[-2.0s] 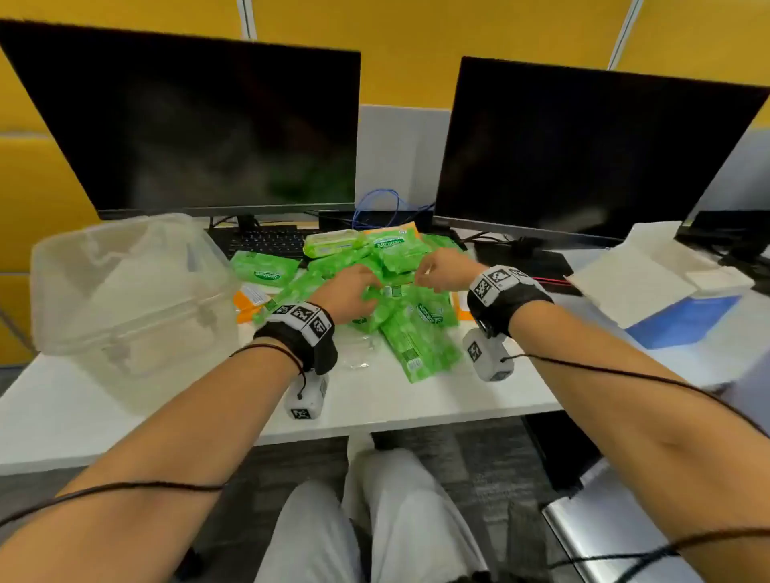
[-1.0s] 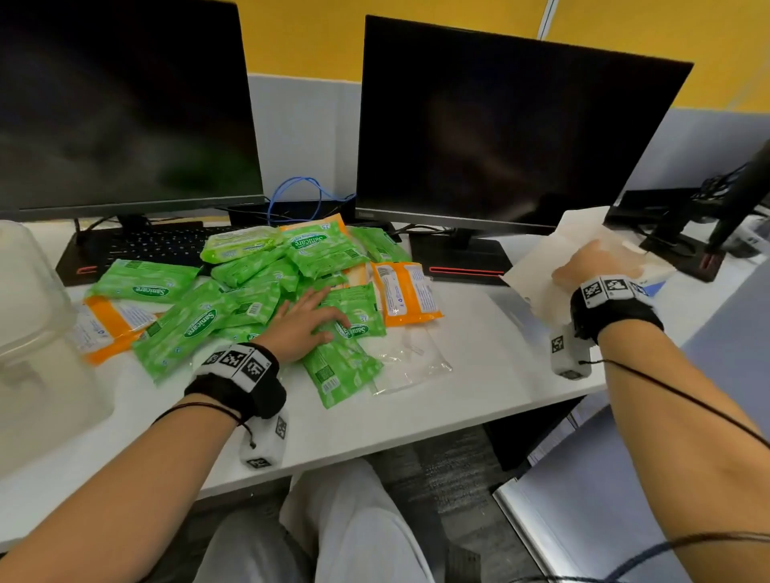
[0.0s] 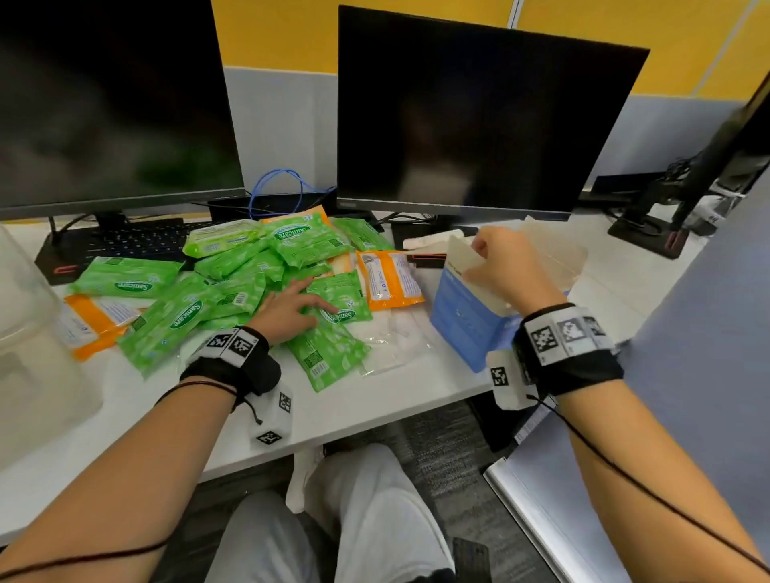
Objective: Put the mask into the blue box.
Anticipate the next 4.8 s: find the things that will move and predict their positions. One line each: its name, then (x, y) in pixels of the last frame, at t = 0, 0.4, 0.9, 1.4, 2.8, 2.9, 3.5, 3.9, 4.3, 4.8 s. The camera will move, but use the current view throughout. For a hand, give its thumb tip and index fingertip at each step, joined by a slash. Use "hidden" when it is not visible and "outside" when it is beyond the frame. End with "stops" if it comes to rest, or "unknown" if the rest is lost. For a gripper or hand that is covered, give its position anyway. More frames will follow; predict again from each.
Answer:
white mask in clear wrapper: (221, 364) (221, 364) (221, 364) (221, 364) (221, 364) (198, 371) (201, 301) (289, 220) (483, 180) (475, 265)
white mask in clear wrapper: hidden hidden hidden hidden hidden hidden (230, 342) (215, 231) (344, 221) (399, 198)
white mask in clear wrapper: hidden hidden hidden hidden hidden hidden (223, 338) (207, 223) (336, 213) (386, 195)
green wipes packet: (168, 321) (168, 321) (168, 321) (168, 321) (184, 315) (188, 313) (153, 328) stops
left hand: (316, 322)/(338, 311) (382, 261)/(385, 257) (484, 255)/(461, 272) (433, 259)/(433, 273) (175, 358)/(144, 344) (179, 360)/(141, 338) (195, 314)/(175, 278) (183, 218)/(201, 197) (292, 199)/(313, 187) (364, 208)/(361, 172)
right hand: (468, 264)/(472, 257) (512, 238)/(487, 234) (544, 279)/(553, 264) (548, 281)/(552, 287) (225, 369)/(212, 338) (219, 356)/(215, 342) (231, 287)/(230, 295) (335, 210)/(325, 214) (527, 159)/(520, 161) (485, 246)/(483, 245)

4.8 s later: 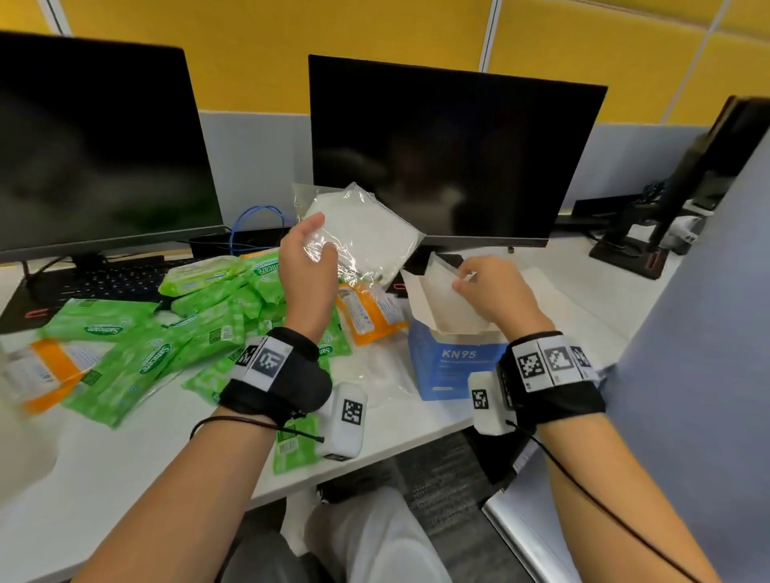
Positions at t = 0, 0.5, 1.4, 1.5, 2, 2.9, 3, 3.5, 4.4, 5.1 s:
white mask in clear wrapper: (367, 236) (407, 248) (484, 270) (466, 290) hidden hidden hidden hidden hidden hidden
white mask in clear wrapper: (354, 233) (382, 243) (353, 209) (363, 213) (389, 223) (499, 271) (498, 282) (474, 288) (440, 308) hidden
left hand: (332, 247)/(327, 211) (364, 257)/(363, 227) (332, 240)/(330, 211) (335, 241)/(338, 213) (357, 266)/(360, 228) (432, 312)/(442, 292) (428, 314)/(444, 297) (433, 317)/(432, 289) (435, 316)/(428, 287) (349, 347)/(347, 320)
right hand: (458, 278)/(457, 277) (461, 251)/(443, 279) (511, 244)/(517, 241) (483, 270)/(490, 264) (433, 285)/(433, 317) (529, 221)/(536, 208) (522, 228)/(535, 215) (489, 271)/(499, 236) (442, 309)/(451, 310) (362, 275)/(357, 283)

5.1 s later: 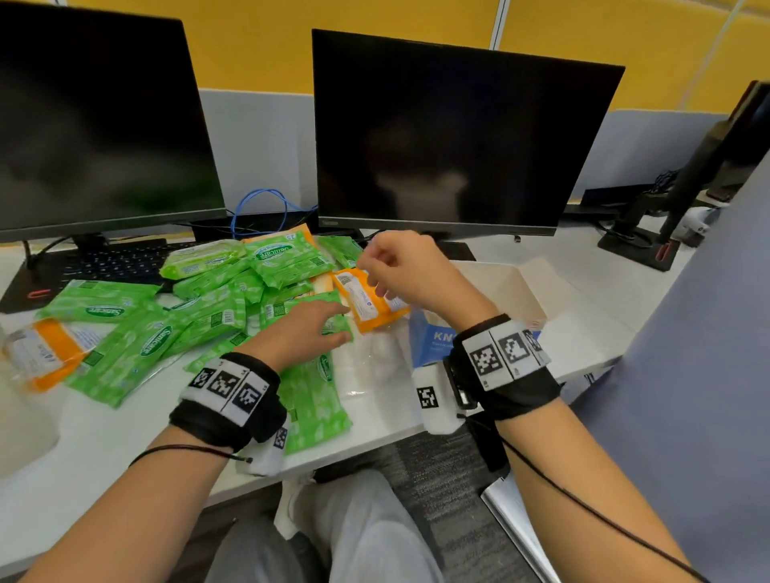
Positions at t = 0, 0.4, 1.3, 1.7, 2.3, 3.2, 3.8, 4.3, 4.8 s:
white mask in clear wrapper: (371, 367) (371, 367) (371, 367) (371, 367) (363, 349) (507, 228) (448, 303) hidden hidden
white mask in clear wrapper: hidden hidden (268, 290) (265, 312) (257, 286) (383, 205) (413, 234) (464, 259) (492, 279)
orange and white packet: (367, 298) (367, 298) (367, 298) (367, 298) (352, 281) (374, 284) stops
green wipes packet: (313, 403) (287, 413) (233, 393) stops
left hand: (352, 332)/(351, 305) (322, 418)/(335, 373) (266, 299)/(276, 328) (262, 314)/(279, 329) (250, 295)/(272, 293) (355, 208)/(381, 202) (388, 239)/(413, 240) (437, 253)/(444, 268) (446, 299)/(445, 284)
right hand: (367, 258)/(361, 266) (348, 358)/(362, 353) (332, 290)/(359, 275) (349, 368)/(364, 340) (347, 309)/(357, 264) (542, 215)/(545, 199) (439, 286)/(442, 289) (537, 216)/(476, 244) (510, 268)/(525, 231)

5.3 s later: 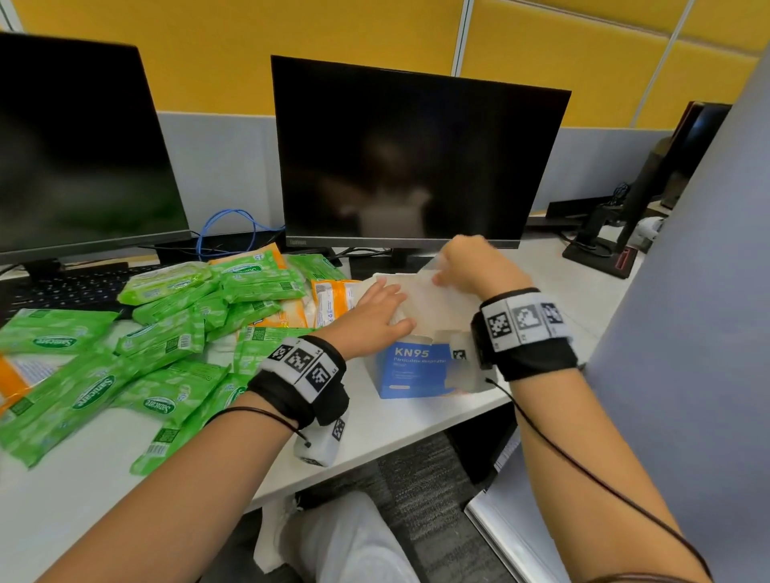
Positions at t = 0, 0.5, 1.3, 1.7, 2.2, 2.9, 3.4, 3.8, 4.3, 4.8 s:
white mask in clear wrapper: (431, 301) (409, 309) hidden hidden hidden hidden hidden hidden hidden hidden
white mask in clear wrapper: hidden hidden hidden hidden hidden hidden (222, 262) (238, 295) stops
orange and white packet: (334, 301) (334, 301) (334, 301) (334, 301) (334, 301) (292, 289) (282, 303) (300, 299) (299, 297) (303, 292)
left hand: (411, 319)/(404, 291) (414, 319)/(393, 283) (404, 307)/(388, 279) (344, 283)/(341, 264) (277, 377)/(278, 328) (282, 360)/(273, 313) (225, 289)/(230, 283) (239, 319)/(246, 308) (240, 318)/(251, 317) (227, 312)/(248, 314)
right hand: (434, 275)/(446, 264) (415, 310)/(420, 313) (408, 318)/(408, 321) (395, 254)/(389, 261) (305, 329)/(329, 326) (320, 298)/(320, 300) (315, 276)/(313, 284) (326, 330)/(339, 321) (317, 344)/(309, 342) (317, 291)/(314, 291)

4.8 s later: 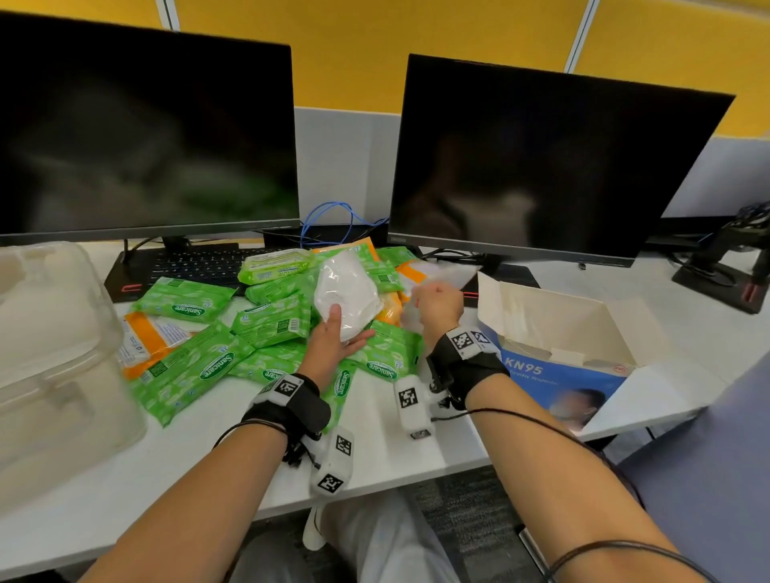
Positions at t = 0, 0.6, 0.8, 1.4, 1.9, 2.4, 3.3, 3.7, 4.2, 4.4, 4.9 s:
white mask in clear wrapper: (346, 292) (384, 218) (422, 208) (502, 229) (479, 223) (499, 243) (488, 306) hidden hidden hidden hidden
white mask in clear wrapper: (427, 295) (452, 246) (550, 219) (533, 323) (468, 312) hidden hidden hidden hidden hidden hidden
left hand: (338, 303)/(351, 306) (376, 234)/(394, 229) (410, 215)/(422, 214) (489, 236)/(510, 252) (478, 226)/(485, 256) (497, 265)/(487, 296) (488, 307)/(456, 267) (408, 282)/(401, 260) (259, 362)/(238, 319) (266, 360)/(241, 320) (269, 349)/(238, 315)
right hand: (419, 291)/(414, 290) (463, 254)/(465, 246) (584, 217)/(584, 217) (551, 332)/(555, 324) (473, 286)/(466, 302) (534, 241)/(534, 235) (514, 302)/(506, 291) (445, 255)/(456, 265) (298, 309)/(305, 318) (324, 333)/(328, 327) (330, 320)/(330, 321)

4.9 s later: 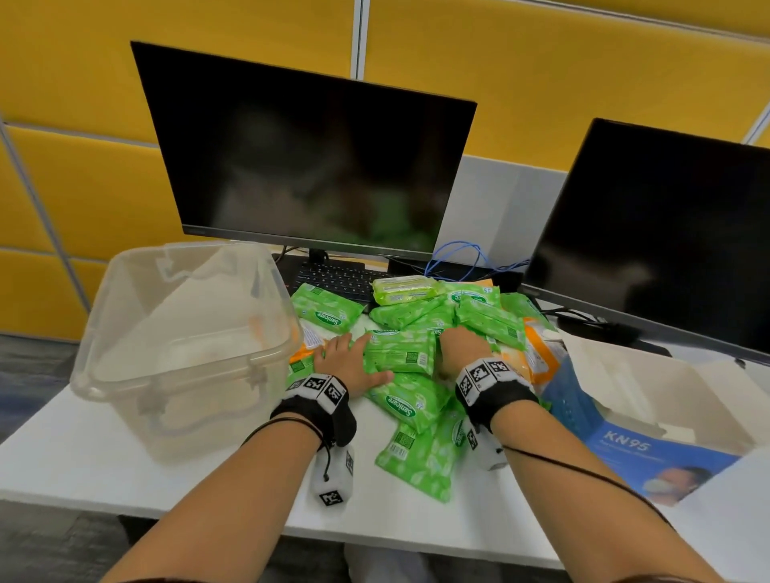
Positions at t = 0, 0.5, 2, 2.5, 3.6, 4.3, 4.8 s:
white mask in clear wrapper: hidden hidden (600, 283) (767, 311) (719, 335) (653, 391) hidden
white mask in clear wrapper: hidden hidden (566, 256) (595, 268) (703, 324) (645, 385) hidden
left hand: (392, 373)/(366, 332) (390, 370)/(367, 331) (543, 259)/(543, 241) (571, 267)/(556, 254) (652, 339)/(661, 315) (652, 385)/(640, 358) (661, 374)/(651, 355)
right hand: (451, 358)/(449, 358) (448, 350)/(451, 354) (640, 311)/(631, 308) outside (766, 336)/(756, 337) (660, 408)/(657, 413) (665, 370)/(661, 385)

